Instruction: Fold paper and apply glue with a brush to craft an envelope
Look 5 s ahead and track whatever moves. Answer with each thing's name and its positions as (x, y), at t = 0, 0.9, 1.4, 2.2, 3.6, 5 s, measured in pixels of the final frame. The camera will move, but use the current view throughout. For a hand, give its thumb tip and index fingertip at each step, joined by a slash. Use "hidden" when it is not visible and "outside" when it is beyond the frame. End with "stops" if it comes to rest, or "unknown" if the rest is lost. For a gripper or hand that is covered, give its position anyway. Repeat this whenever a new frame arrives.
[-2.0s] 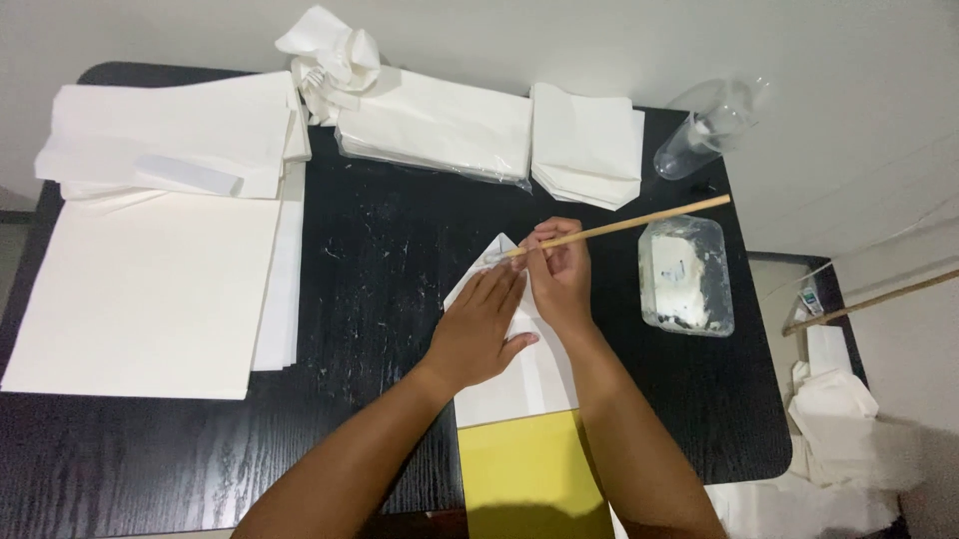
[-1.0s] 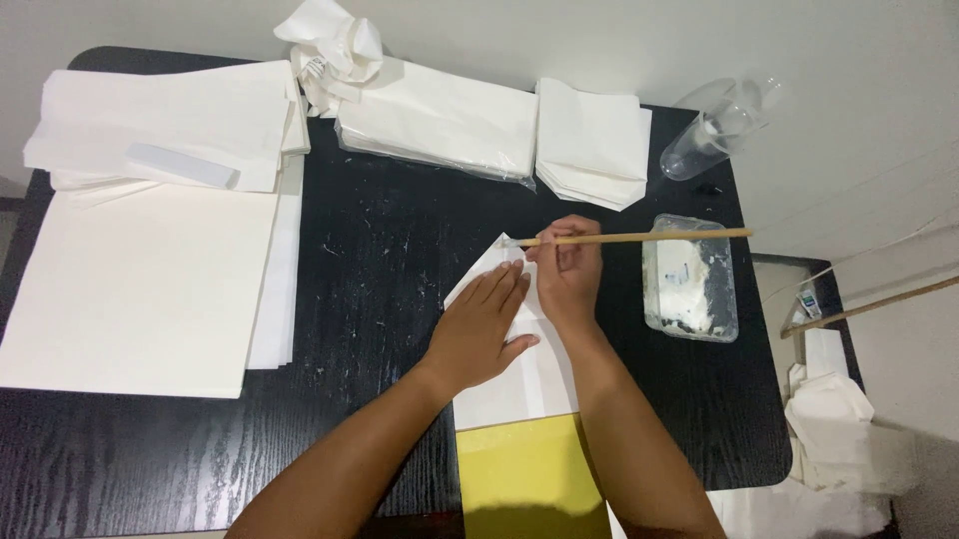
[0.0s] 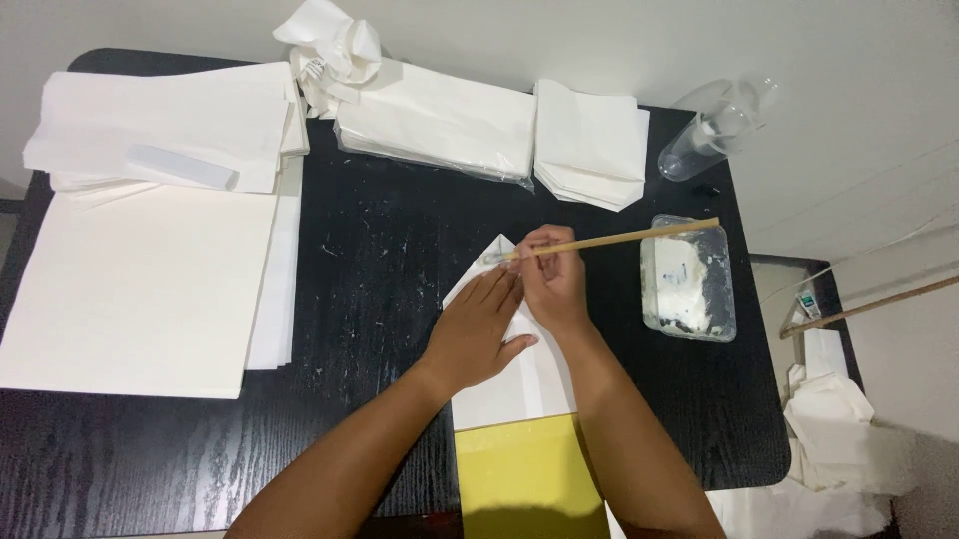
long wooden glue brush: (604, 241) (607, 242) (626, 243) (625, 237) (638, 232) (626, 226)
right hand: (525, 250)/(531, 239) (532, 239)/(536, 233) (552, 239)/(559, 229) (553, 236)/(556, 231) (565, 236)/(568, 233) (559, 244)/(560, 241)

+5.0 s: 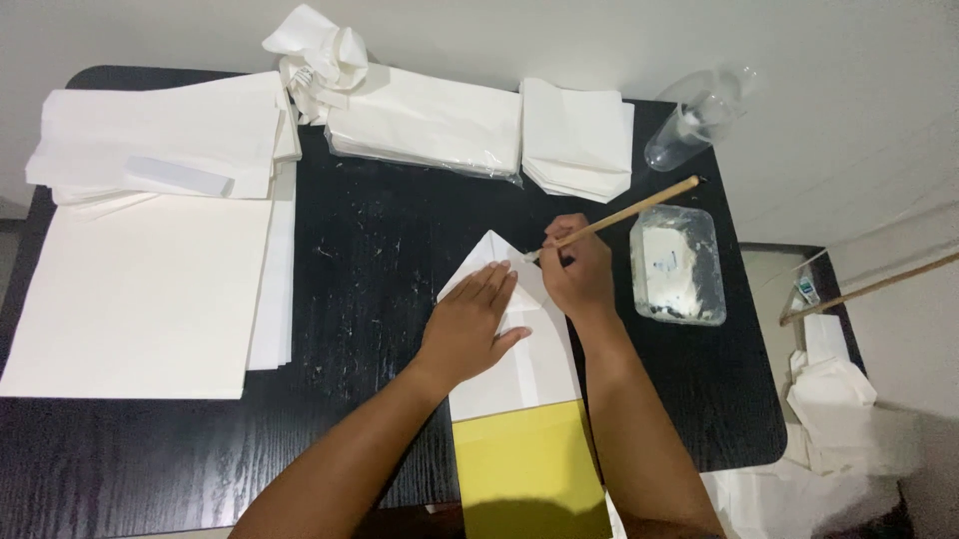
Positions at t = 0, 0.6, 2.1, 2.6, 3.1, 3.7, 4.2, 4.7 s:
long wooden glue brush: (614, 217) (699, 313) (693, 269) stops
white folded paper envelope: (508, 334) (513, 340) (513, 342) (507, 342) (503, 346) (493, 365) (501, 363) (503, 362)
yellow cardboard template: (518, 421) (518, 421) (518, 421) (518, 421) (505, 444) (507, 462) (508, 450) (511, 449)
left hand: (530, 327)/(515, 274) (529, 336)/(523, 278) (502, 314)/(494, 296) (494, 312)/(489, 295) (505, 310)/(453, 228) (488, 298)/(482, 237) (493, 325)/(499, 253) (492, 317)/(483, 247)
right hand: (551, 238)/(552, 235) (697, 299)/(702, 256) (676, 259)/(690, 235) (536, 305)/(548, 280) (515, 309)/(540, 298) (496, 324)/(517, 306) (507, 310)/(526, 293) (517, 300)/(529, 293)

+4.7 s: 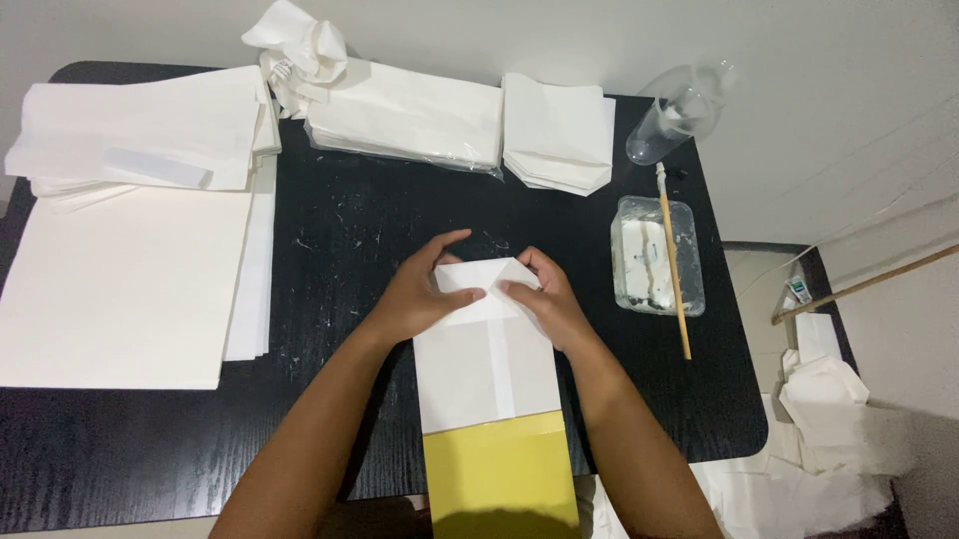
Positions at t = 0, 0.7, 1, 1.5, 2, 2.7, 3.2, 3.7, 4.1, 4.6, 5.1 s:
white folded paper envelope: (487, 344) (487, 346) (486, 344) (482, 344) (477, 343) (499, 408) (499, 408) (499, 408) (499, 408) (499, 408) (510, 381)
yellow cardboard template: (493, 428) (495, 432) (494, 429) (491, 428) (487, 426) (510, 477) (510, 477) (510, 477) (510, 477) (510, 477) (520, 457)
left hand: (474, 298)/(466, 231) (472, 287)/(468, 231) (476, 296)/(472, 237) (476, 295)/(477, 254) (430, 250)/(446, 230) outside/(250, 518) outside outside outside/(285, 531) (448, 433)/(457, 394) (498, 337)/(503, 301)
right hand: (501, 284)/(513, 278) (497, 270)/(517, 289) (487, 278)/(515, 287) (481, 282)/(508, 286) (513, 255)/(514, 273) (719, 508)/(701, 495) outside (799, 489)/(786, 464) (702, 513)/(688, 490) (559, 436)/(559, 403) (510, 356)/(516, 309)

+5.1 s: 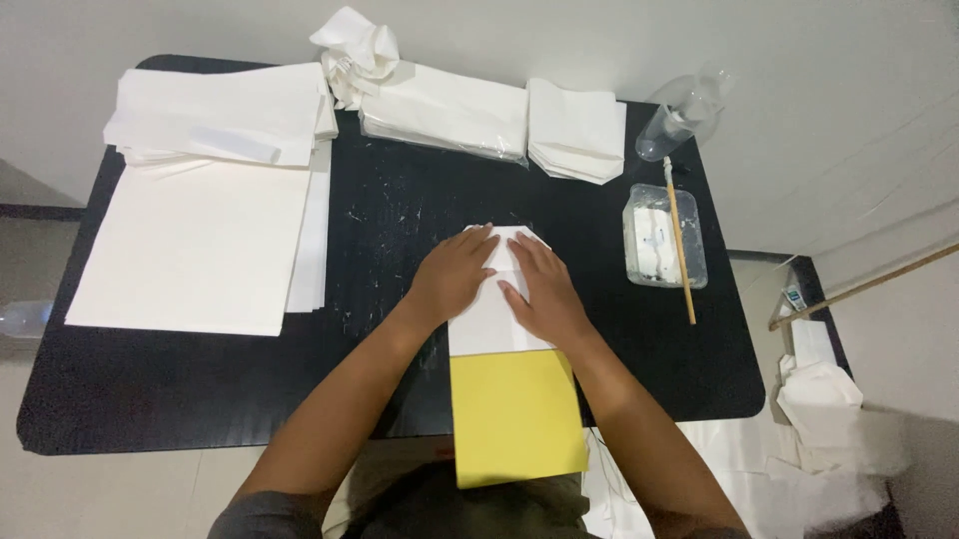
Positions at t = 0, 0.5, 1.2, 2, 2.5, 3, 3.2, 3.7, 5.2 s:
white folded paper envelope: (502, 290) (498, 275) (508, 262) (509, 262) (507, 261) (496, 283) (504, 277) (607, 242) (660, 166)
yellow cardboard template: (509, 358) (507, 342) (514, 331) (507, 333) (504, 333) (487, 369) (491, 365) (501, 285) (414, 285)
left hand: (493, 268)/(498, 240) (486, 260)/(496, 233) (486, 249)/(486, 232) (484, 252)/(484, 234) (485, 246)/(467, 206) (490, 236)/(477, 201) (501, 235)/(490, 200) (365, 302)/(400, 276) (325, 323)/(321, 316)
right hand: (503, 283)/(509, 243) (497, 260)/(501, 227) (507, 256)/(508, 225) (515, 257)/(514, 227) (519, 253)/(529, 219) (527, 235)/(536, 214) (511, 228)/(520, 212) (695, 235)/(702, 245) (737, 209)/(714, 188)

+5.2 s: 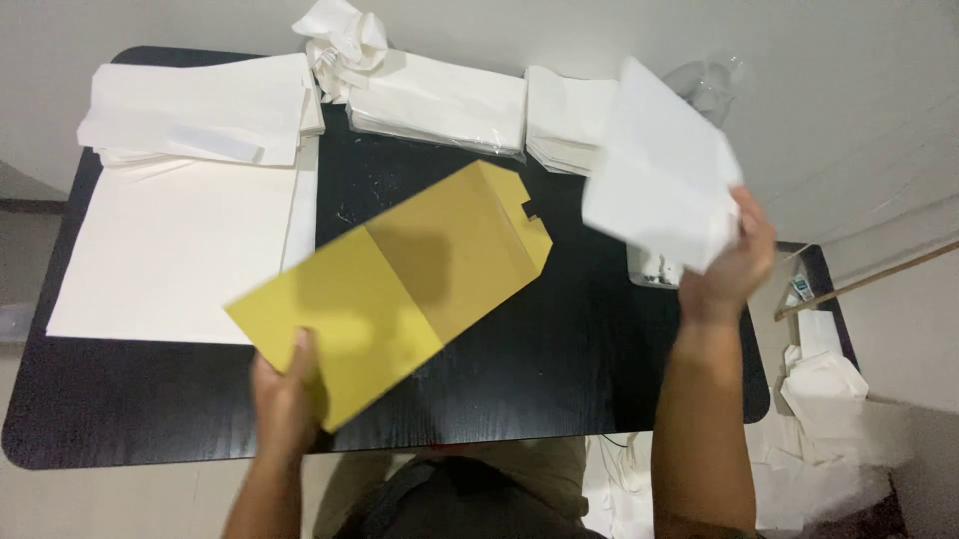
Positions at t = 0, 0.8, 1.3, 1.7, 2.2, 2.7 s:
white folded paper envelope: (659, 168) (590, 121) (588, 115) (582, 122) stops
yellow cardboard template: (402, 289) (466, 336) stops
left hand: (306, 332)/(304, 323) (342, 374)/(342, 339) (351, 379)/(351, 344) (357, 373)/(351, 341) (246, 348)/(240, 312) (228, 338)/(229, 295)
right hand: (743, 211)/(720, 187) (609, 146)/(619, 141) (583, 147)/(584, 133) (573, 154)/(582, 124) (512, 255)/(497, 230) (499, 266)/(484, 253)

